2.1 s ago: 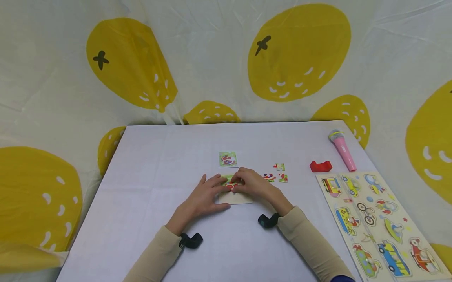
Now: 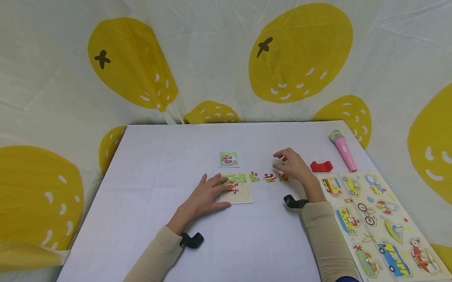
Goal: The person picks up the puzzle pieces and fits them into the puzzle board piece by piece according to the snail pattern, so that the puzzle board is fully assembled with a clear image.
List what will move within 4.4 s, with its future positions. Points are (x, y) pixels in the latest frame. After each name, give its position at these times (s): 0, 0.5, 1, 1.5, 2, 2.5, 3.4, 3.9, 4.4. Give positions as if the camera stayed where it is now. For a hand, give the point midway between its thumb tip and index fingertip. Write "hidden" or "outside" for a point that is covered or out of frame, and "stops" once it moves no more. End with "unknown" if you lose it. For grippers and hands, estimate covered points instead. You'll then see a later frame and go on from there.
green, cream and red puzzle piece: hidden (279, 166) (279, 166) (279, 165) (279, 163) (272, 164) (244, 183) (241, 186) (240, 187)
right hand: (279, 162) (282, 166) (282, 166) (283, 165) (283, 162) (275, 162) (250, 182) (247, 186) (247, 186)

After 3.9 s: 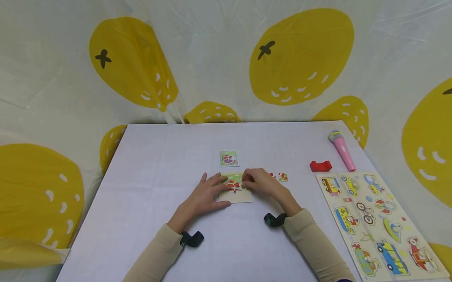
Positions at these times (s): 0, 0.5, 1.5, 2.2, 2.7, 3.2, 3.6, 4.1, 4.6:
mostly green corner puzzle piece: hidden hidden (253, 175) (253, 176) (254, 176) (247, 177) (238, 184) (229, 191) (226, 195)
right hand: (247, 185) (247, 185) (256, 176) (258, 175) (259, 174) (253, 174) (243, 181) (234, 189) (231, 192)

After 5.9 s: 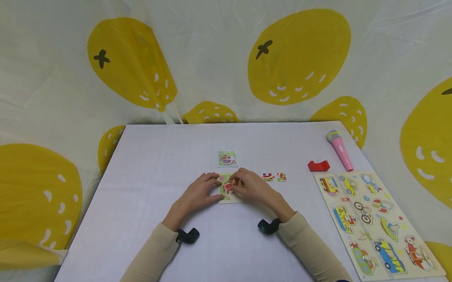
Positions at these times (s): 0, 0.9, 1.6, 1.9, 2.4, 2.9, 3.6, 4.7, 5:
purple and red puzzle piece: (268, 177) (268, 177) (268, 175) (268, 175) (268, 176) (263, 174) (242, 181) (234, 193) (233, 194)
right hand: (235, 186) (262, 173) (273, 176) (272, 177) (271, 178) (269, 174) (250, 180) (240, 193) (240, 194)

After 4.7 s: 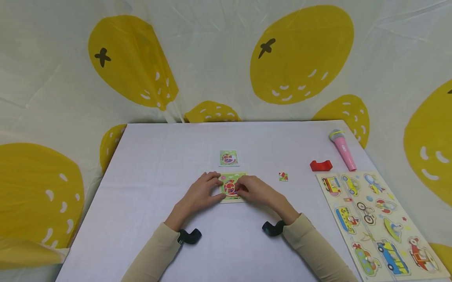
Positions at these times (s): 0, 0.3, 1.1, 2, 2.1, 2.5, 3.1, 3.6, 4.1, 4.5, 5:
green corner puzzle piece with red spots: (283, 176) (283, 176) (283, 176) hidden hidden hidden (283, 176) (283, 175) (283, 175) (282, 173) (273, 173)
right hand: (241, 193) (241, 193) (241, 191) (262, 173) (265, 171) (277, 169) (285, 176) (286, 176) (287, 176) (287, 173) (280, 172)

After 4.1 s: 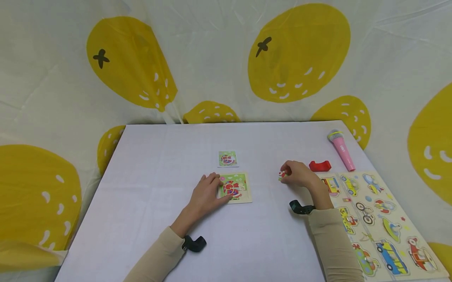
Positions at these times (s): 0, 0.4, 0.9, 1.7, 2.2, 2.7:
green corner puzzle piece with red spots: (282, 175) (281, 174) (272, 173) (253, 186) (245, 193) (243, 194)
right hand: (286, 176) (286, 173) (279, 172) (258, 183) (249, 191) (248, 191)

